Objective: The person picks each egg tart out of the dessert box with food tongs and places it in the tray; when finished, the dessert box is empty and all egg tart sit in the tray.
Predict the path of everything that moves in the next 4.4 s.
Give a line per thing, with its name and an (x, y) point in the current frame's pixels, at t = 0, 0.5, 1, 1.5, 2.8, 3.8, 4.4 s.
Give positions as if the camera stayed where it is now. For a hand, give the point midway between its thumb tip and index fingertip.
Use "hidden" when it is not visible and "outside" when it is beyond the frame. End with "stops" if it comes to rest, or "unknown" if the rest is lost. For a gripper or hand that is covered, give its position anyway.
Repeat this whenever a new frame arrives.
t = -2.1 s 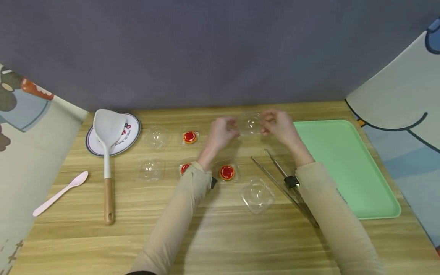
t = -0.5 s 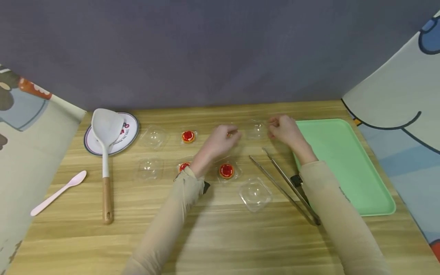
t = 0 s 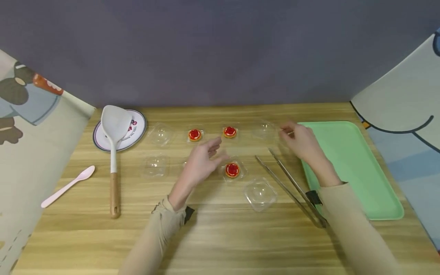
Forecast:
metal food tongs: (294, 189) (294, 189) (293, 188) (292, 189) (295, 179) (289, 180) (278, 172)
left hand: (226, 147) (229, 168) stops
right hand: (282, 129) (295, 165) (299, 192) (298, 195) (307, 192) (300, 188) (287, 178)

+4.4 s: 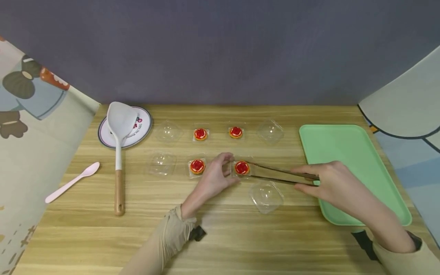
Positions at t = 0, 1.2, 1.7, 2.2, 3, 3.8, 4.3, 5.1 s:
metal food tongs: (286, 175) (285, 178) (295, 181) (320, 185) (363, 193) (368, 196) (371, 195) (330, 183)
red-topped egg tart: (242, 168) (241, 167) (249, 164) (271, 158) (322, 159) (328, 164) stops
left hand: (238, 169) (238, 169) (238, 169) (238, 169) (238, 169) (238, 170) (238, 168) (205, 156)
right hand: (295, 181) (295, 186) (306, 190) (329, 193) (379, 203) (385, 208) (389, 208) (343, 194)

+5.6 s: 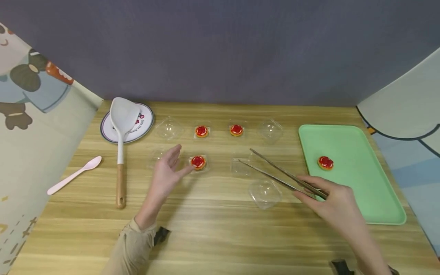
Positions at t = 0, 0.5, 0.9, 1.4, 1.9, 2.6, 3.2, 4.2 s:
metal food tongs: (288, 180) (262, 173) (249, 173) (242, 169) (238, 168) (232, 164) stops
left hand: (187, 156) (193, 159) (196, 159) (196, 160) (196, 160) (196, 160) (194, 163) unknown
right hand: (299, 186) (272, 180) (260, 178) (252, 175) (246, 172) (240, 168) stops

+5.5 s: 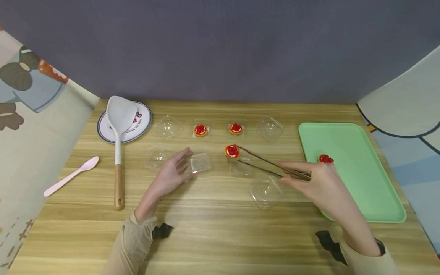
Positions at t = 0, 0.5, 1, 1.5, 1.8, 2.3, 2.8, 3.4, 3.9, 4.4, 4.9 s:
metal food tongs: (274, 167) (299, 170) (323, 174) (348, 178) (356, 179) (377, 186) (390, 194) (392, 197) (393, 190) (360, 176) (307, 161)
red-topped egg tart: (232, 152) (256, 149) (280, 149) (305, 148) (313, 148) (338, 152) (351, 161) stops
right hand: (282, 174) (308, 178) (331, 183) (360, 189) (370, 189) (394, 189) (408, 201) (410, 201) (412, 198) (378, 182) (318, 168)

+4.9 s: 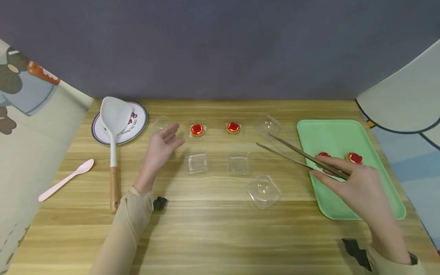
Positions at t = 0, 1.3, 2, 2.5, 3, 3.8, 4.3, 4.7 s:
metal food tongs: (306, 160) (231, 134) (225, 134) (225, 134) (225, 136) (228, 136) (232, 136) (236, 136)
left hand: (180, 131) (193, 127) stops
right hand: (317, 167) (238, 136) (231, 136) (232, 136) (232, 139) (234, 138) (239, 138) (243, 138)

